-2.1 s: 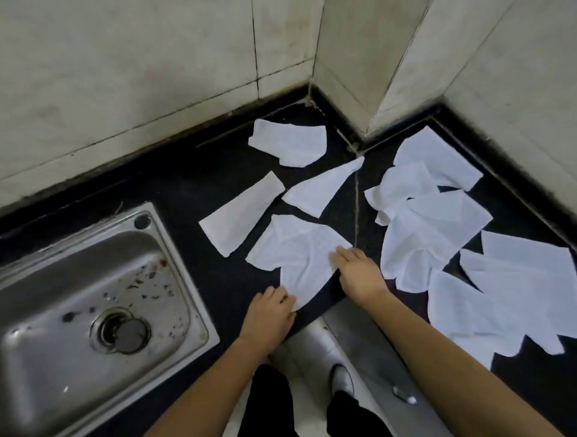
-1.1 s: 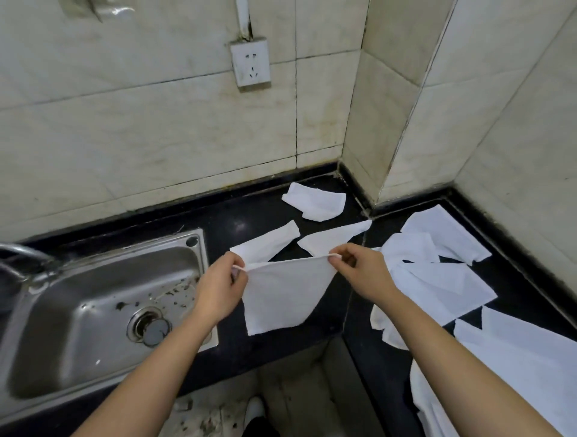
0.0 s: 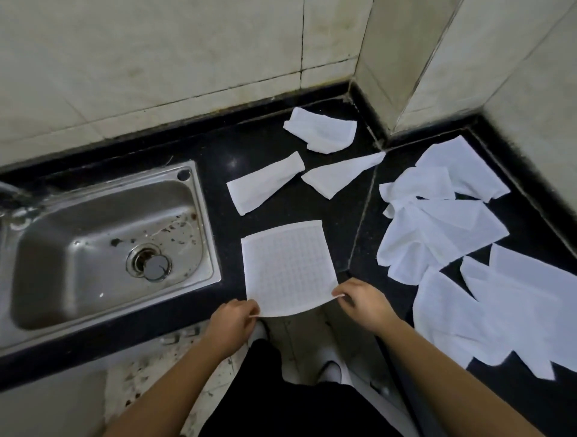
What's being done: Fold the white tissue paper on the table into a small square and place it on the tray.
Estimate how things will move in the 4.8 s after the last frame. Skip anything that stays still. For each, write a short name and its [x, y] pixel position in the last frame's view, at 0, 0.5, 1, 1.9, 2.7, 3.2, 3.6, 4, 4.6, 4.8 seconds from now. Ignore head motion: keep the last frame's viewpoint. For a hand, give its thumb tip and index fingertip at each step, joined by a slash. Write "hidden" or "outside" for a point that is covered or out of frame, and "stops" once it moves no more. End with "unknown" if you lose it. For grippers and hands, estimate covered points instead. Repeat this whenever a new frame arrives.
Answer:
white tissue cloth: [288, 268] [284, 251] [284, 245] [280, 245] [280, 253] [308, 199] [282, 241] [279, 250] [280, 236] [282, 235]
left hand: [250, 321]/[254, 316] [243, 249]/[242, 247] [241, 235]/[241, 234] [264, 264]/[258, 237] [305, 226]/[323, 224] [305, 179]/[304, 175] [262, 270]/[263, 268] [252, 287]/[254, 282] [264, 227]/[266, 223] [267, 220]/[267, 217]
right hand: [339, 297]/[332, 293] [323, 235]/[325, 232] [319, 217]/[318, 215] [295, 252]/[310, 219] [326, 251]/[326, 251] [339, 196]/[337, 192] [301, 279]/[303, 275] [290, 297]/[297, 293] [301, 227]/[304, 231] [304, 223]/[306, 225]

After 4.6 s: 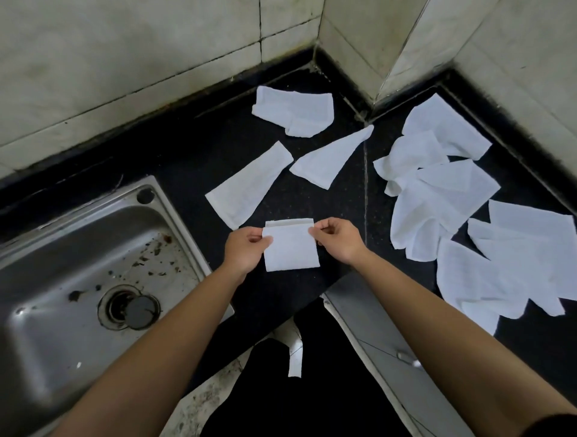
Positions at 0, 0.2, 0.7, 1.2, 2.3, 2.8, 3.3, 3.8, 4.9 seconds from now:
white tissue cloth: [290, 245] [290, 242] [293, 238] [296, 240] [291, 243] [294, 242] [291, 253] [324, 212] hidden
left hand: [269, 238]/[268, 233] [267, 229]/[266, 224] [275, 231]/[268, 219] [283, 246]/[285, 222] [278, 262]/[269, 222] [286, 236]/[283, 208] [297, 226]/[306, 224] [310, 203]/[307, 188] unknown
right hand: [310, 229]/[313, 232] [309, 222]/[311, 224] [315, 218]/[318, 222] [309, 247]/[309, 260] [300, 260]/[306, 219] [310, 253]/[323, 241] [316, 261]/[320, 265] [356, 212]/[360, 202] unknown

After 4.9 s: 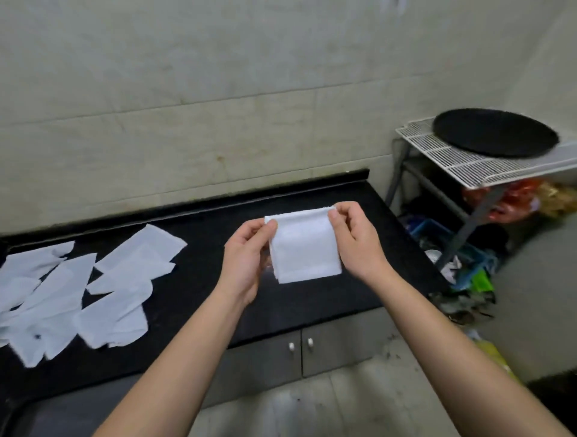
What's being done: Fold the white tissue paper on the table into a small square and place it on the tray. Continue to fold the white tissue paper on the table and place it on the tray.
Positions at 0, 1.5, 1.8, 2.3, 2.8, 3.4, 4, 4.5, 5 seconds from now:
white tissue cloth: [304, 245] [511, 121] [490, 126] [485, 128] [507, 116] hidden hidden hidden hidden
left hand: [280, 222]/[280, 225] [482, 114]/[479, 120] [466, 114]/[458, 127] [470, 137]/[453, 130] [417, 125]/[392, 110] [222, 301]/[145, 295] outside outside outside
right hand: [336, 211]/[333, 214] [519, 109]/[512, 112] [491, 115]/[487, 117] [489, 135]/[478, 127] [443, 113]/[442, 87] [255, 242]/[228, 196] [37, 382]/outside outside outside

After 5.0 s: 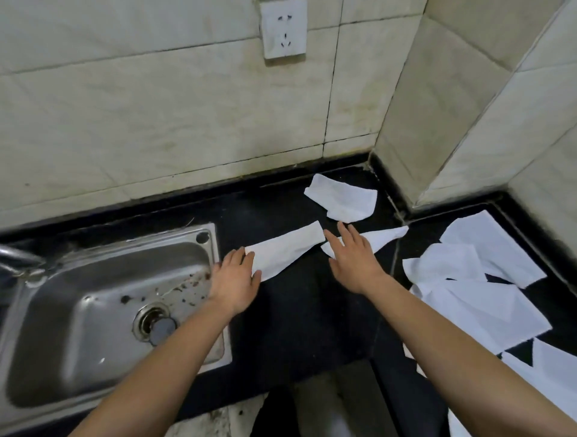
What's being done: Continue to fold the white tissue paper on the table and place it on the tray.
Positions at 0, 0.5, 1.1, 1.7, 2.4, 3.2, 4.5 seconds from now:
white tissue cloth: [281, 250] [283, 248] [297, 313] [299, 325] [281, 286] [284, 305] [274, 289]
left hand: [260, 270]/[251, 250] [260, 269]/[257, 266] [273, 326]/[266, 325] [253, 334]/[255, 326] [246, 312]/[245, 308] [244, 290]/[242, 290] [239, 310]/[237, 305]
right hand: [333, 257]/[330, 227] [308, 254]/[303, 245] [314, 314]/[317, 312] [326, 310]/[326, 306] [324, 298]/[319, 293] [322, 276]/[326, 277] [323, 300]/[319, 290]

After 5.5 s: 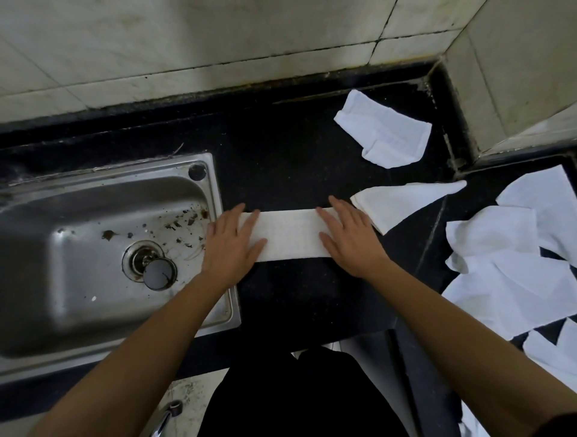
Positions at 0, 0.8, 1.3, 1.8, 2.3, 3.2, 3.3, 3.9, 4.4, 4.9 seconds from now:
white tissue cloth: [288, 234] [292, 236] [300, 236] [302, 241] [323, 236] [308, 276] [308, 280] [307, 272] [304, 254] [304, 253]
left hand: [263, 239]/[252, 211] [284, 252]/[277, 212] [289, 237]/[283, 204] [327, 221]/[348, 187] [339, 214]/[353, 183] [292, 323]/[299, 322] [291, 328]/[297, 324] [290, 299]/[289, 295] [283, 238]/[280, 233] [285, 246]/[275, 230]
right hand: [322, 233]/[323, 207] [304, 251]/[310, 212] [325, 245]/[338, 243] [344, 244]/[354, 235] [368, 227]/[375, 210] [341, 324]/[335, 315] [340, 331]/[336, 323] [334, 307]/[338, 303] [332, 237]/[333, 238] [321, 239]/[325, 227]

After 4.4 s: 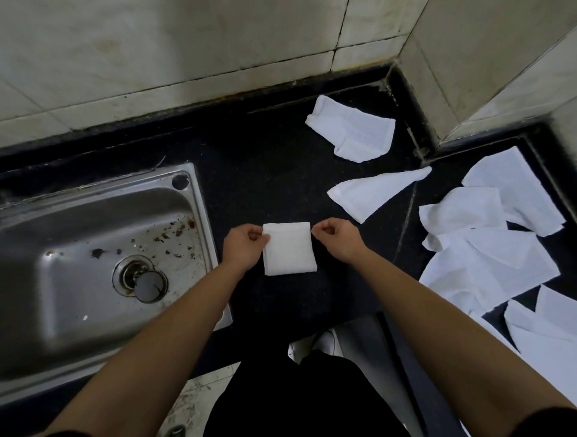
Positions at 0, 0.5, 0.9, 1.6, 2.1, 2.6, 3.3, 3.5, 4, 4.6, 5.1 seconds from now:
white tissue cloth: [288, 249] [288, 247] [286, 248] [286, 263] [286, 265] [347, 244] outside outside outside hidden hidden
left hand: [267, 235]/[263, 231] [269, 241]/[259, 228] [272, 271]/[271, 234] [273, 249]/[269, 217] [275, 246]/[283, 236] [339, 226]/[345, 222] outside outside outside unknown
right hand: [313, 229]/[314, 230] [303, 232]/[305, 220] [300, 267]/[296, 231] [307, 259]/[315, 243] [312, 254]/[313, 241] [379, 238]/[377, 250] outside outside outside unknown

